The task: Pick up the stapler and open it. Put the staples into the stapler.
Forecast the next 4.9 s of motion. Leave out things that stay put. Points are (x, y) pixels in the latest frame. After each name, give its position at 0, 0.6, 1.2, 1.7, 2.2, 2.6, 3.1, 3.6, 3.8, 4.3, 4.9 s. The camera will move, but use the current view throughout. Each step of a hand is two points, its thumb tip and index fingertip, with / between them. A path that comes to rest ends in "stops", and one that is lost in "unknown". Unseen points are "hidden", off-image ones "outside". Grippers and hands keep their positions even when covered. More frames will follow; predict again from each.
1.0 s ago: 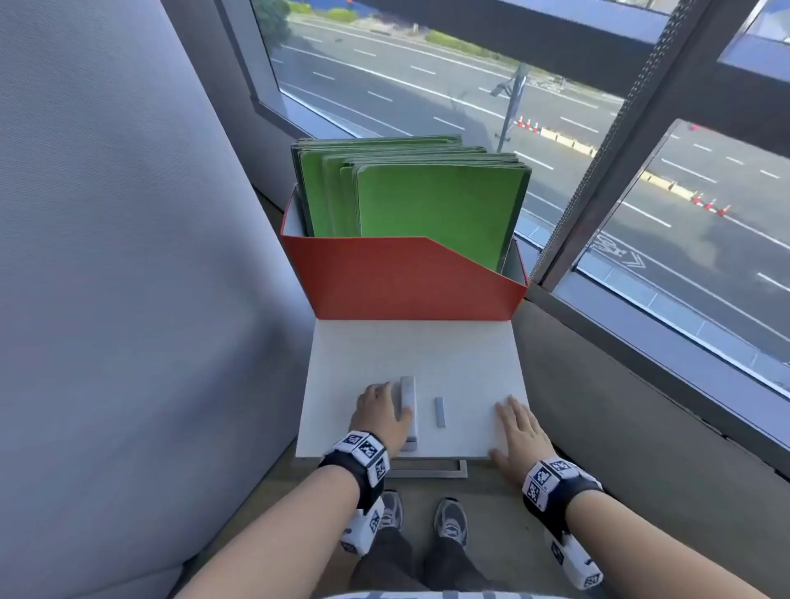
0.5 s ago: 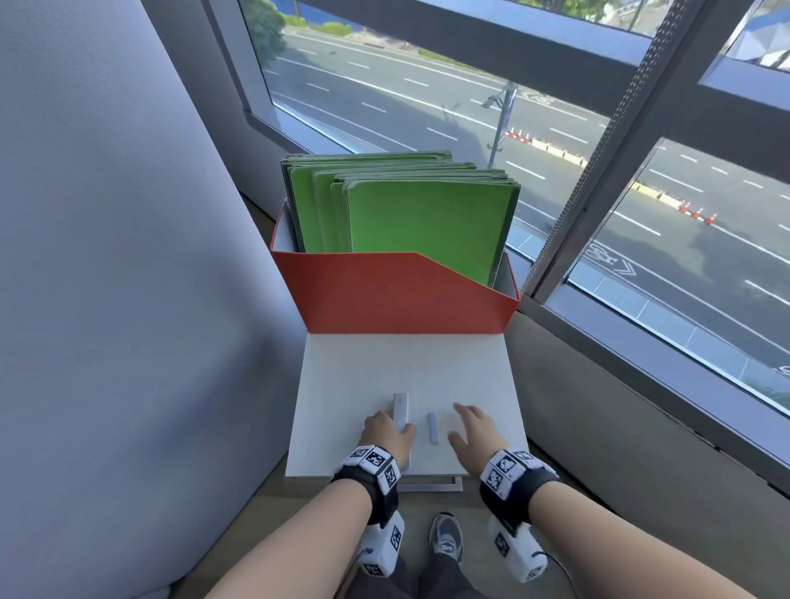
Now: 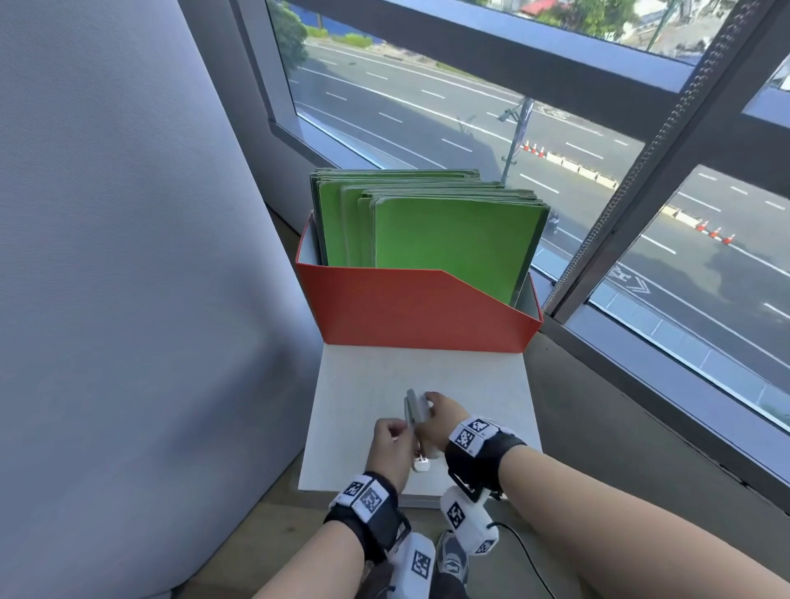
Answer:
light grey stapler: (416, 429) (414, 428) (409, 437) (408, 422) (416, 424) (416, 427) (411, 415) (402, 417) (401, 410) (406, 407) (408, 405)
strip of staples: (448, 447) (448, 447) (448, 447) (448, 447) (448, 447) (448, 447) (448, 447) (436, 421) (431, 409) hidden hidden
left hand: (409, 433)/(410, 427) (412, 420)/(420, 409) (402, 428)/(417, 412) (389, 414)/(413, 422) (402, 420)/(419, 407) (404, 411)/(423, 408) (399, 406)/(418, 401) (401, 413)/(406, 399) (401, 410)/(404, 396) (410, 406)/(410, 389) (413, 404)/(412, 388)
right hand: (416, 425)/(426, 399) (413, 439)/(421, 386) (427, 394)/(436, 411) (421, 348)/(432, 359) (420, 338)/(433, 357) (417, 338)/(426, 358) (436, 361)/(441, 366) (448, 446)/(446, 434) (430, 407)/(435, 398) (408, 405)/(412, 396) (414, 403)/(413, 393)

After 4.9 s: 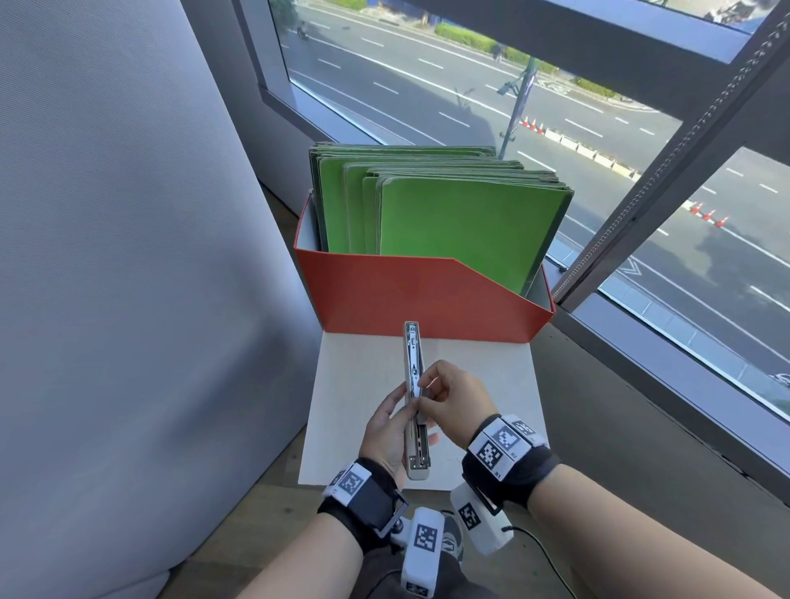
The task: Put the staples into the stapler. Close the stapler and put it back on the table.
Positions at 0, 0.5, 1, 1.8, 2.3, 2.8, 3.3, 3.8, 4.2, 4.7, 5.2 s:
light grey stapler: (415, 403) (410, 403) (407, 399) (427, 411) (420, 414) (422, 419) (428, 422) (422, 420) (393, 388) (351, 361) (350, 362)
left hand: (419, 401)/(418, 384) (411, 401)/(411, 384) (404, 392)/(408, 379) (418, 413)/(437, 416) (415, 403)/(431, 405) (426, 384)/(438, 402) (437, 402)/(441, 400) (429, 397)/(435, 398) (398, 380)/(392, 361) (354, 360)/(359, 354) (350, 363)/(361, 360)
right hand: (422, 401)/(421, 391) (418, 419)/(416, 406) (413, 443)/(405, 425) (433, 340)/(431, 334) (430, 359)/(424, 342) (426, 447)/(415, 425) (426, 451)/(425, 454) (419, 447)/(415, 445) (391, 415)/(392, 385) (342, 382)/(344, 368) (343, 382)/(349, 378)

